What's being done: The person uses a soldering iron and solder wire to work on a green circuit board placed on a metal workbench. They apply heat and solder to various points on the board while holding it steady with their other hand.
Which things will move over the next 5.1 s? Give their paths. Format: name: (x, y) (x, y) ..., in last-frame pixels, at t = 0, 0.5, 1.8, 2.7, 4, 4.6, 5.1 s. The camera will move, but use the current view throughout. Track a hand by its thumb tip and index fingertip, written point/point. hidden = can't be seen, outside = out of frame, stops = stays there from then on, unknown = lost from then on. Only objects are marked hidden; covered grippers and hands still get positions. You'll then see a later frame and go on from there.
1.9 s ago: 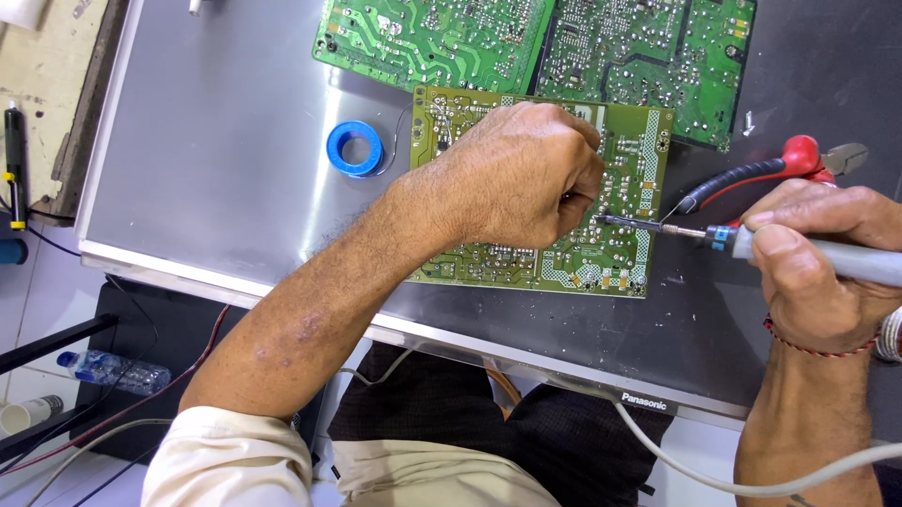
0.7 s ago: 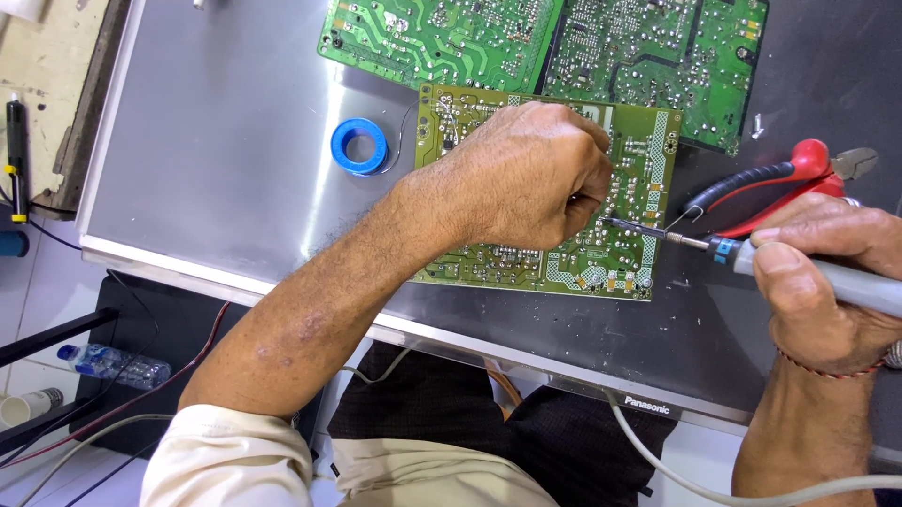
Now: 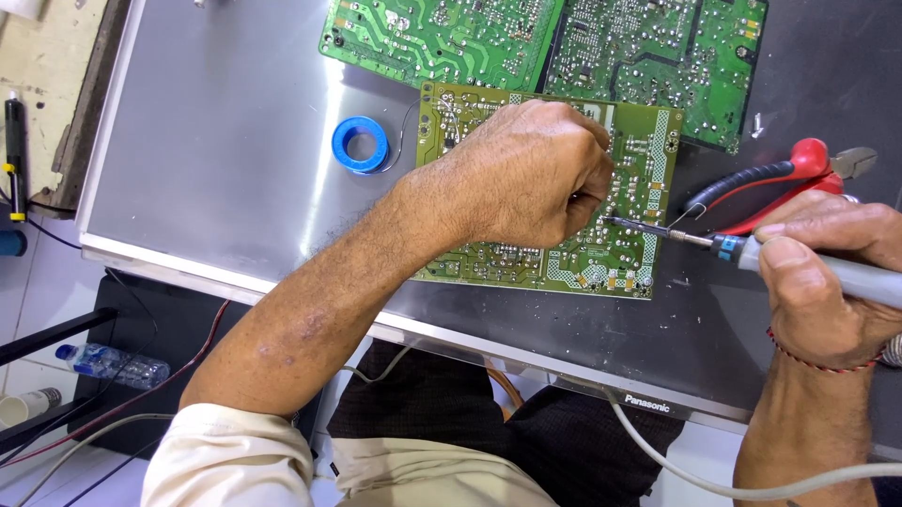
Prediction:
grey soldering iron: (771, 258) (805, 247) (783, 241) stops
left hand: (557, 194)/(559, 211) (567, 192)/(564, 203) (570, 178)/(567, 200) stops
right hand: (774, 244)/(791, 239) (830, 242)/(830, 231) (796, 224)/(813, 224) (785, 220)/(801, 222) stops

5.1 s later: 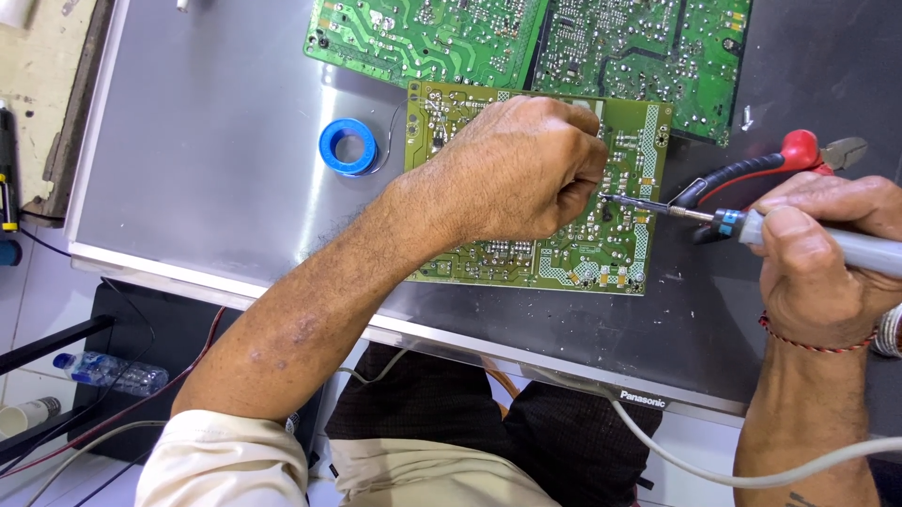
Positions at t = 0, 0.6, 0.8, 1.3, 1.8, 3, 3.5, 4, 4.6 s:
left hand: (559, 175)/(555, 193) (564, 179)/(561, 193) (563, 181)/(559, 195) (568, 180)/(566, 202) (573, 186)/(572, 208) (564, 189)/(565, 208) (568, 186)/(568, 203) (557, 188)/(562, 204) (550, 188)/(553, 208)
right hand: (780, 212)/(794, 212) (779, 209)/(793, 212) (780, 209)/(794, 212) (789, 220)/(805, 217) (784, 223)/(798, 220) (784, 224)/(798, 218) (789, 223)/(805, 220) (786, 221)/(800, 218) (785, 231)/(797, 225)

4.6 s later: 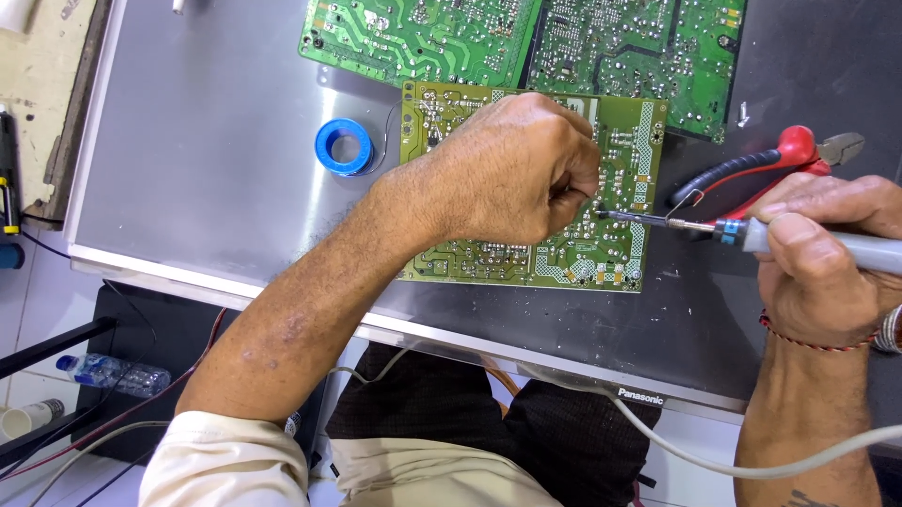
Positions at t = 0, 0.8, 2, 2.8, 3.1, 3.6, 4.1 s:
grey soldering iron: (767, 237) (762, 249) (809, 215) (804, 206) (806, 183) (827, 99) (802, 162)
thin solder wire: (589, 200) (572, 212) hidden hidden hidden (535, 20) hidden
left hand: (546, 187)/(549, 206) (526, 206)/(530, 231) (605, 117)/(577, 126) (587, 44)/(596, 19) (566, 31)/(569, 44) (497, 17)/(509, 35) (522, 39)/(532, 56)
right hand: (782, 227)/(793, 222) (775, 240)/(773, 226) (834, 207)/(837, 197) (827, 198)/(836, 186) (826, 178)/(817, 167) (828, 125)/(841, 67) (835, 122)/(827, 160)

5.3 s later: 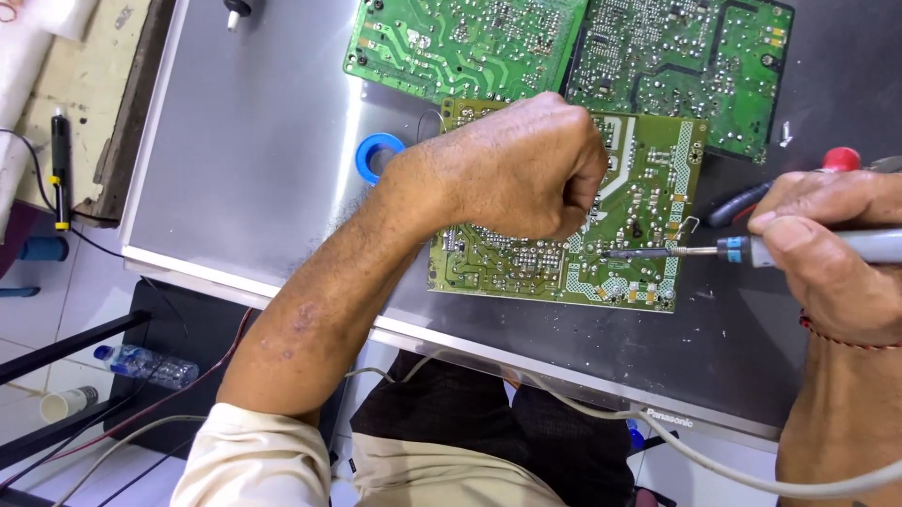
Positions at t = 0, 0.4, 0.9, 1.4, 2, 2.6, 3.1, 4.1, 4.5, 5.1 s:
grey soldering iron: (768, 251) (872, 148) (851, 208) (817, 221) (804, 177) (790, 179) (854, 142) (751, 165) (745, 165) (741, 169)
bright green circuit board: (462, 42) (462, 42) (462, 42) (462, 42) (462, 42) (344, 29) (336, 33) stops
thin solder wire: hidden hidden hidden (491, 96) (480, 101) (479, 90) (502, 106) (543, 136) stops
left hand: (554, 205)/(547, 225) (530, 125)/(574, 161) (502, 31)/(476, 46) (481, 103)/(464, 117) (472, 118)/(455, 137) (475, 114)/(463, 129) (484, 105)/(444, 140) (499, 139)/(511, 161) (497, 137)/(491, 162) (494, 138)/(491, 160)
right hand: (778, 225)/(780, 222) outside/(896, 95) (807, 176)/(816, 110) (770, 188)/(764, 122) (757, 141)/(748, 95) (732, 139)/(734, 101) (829, 172)/(855, 59) (760, 140)/(751, 143) (753, 136)/(744, 140) (745, 139)/(751, 148)

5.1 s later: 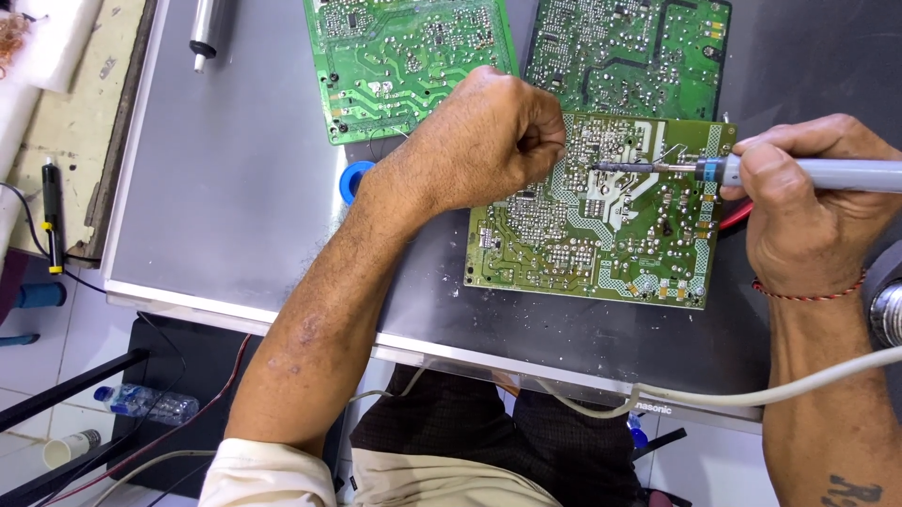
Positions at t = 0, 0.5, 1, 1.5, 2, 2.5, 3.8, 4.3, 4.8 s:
right hand: (753, 145)/(759, 153) (756, 143)/(753, 152) (758, 143)/(756, 154) (754, 148)/(755, 155) (751, 165)/(749, 163) stops

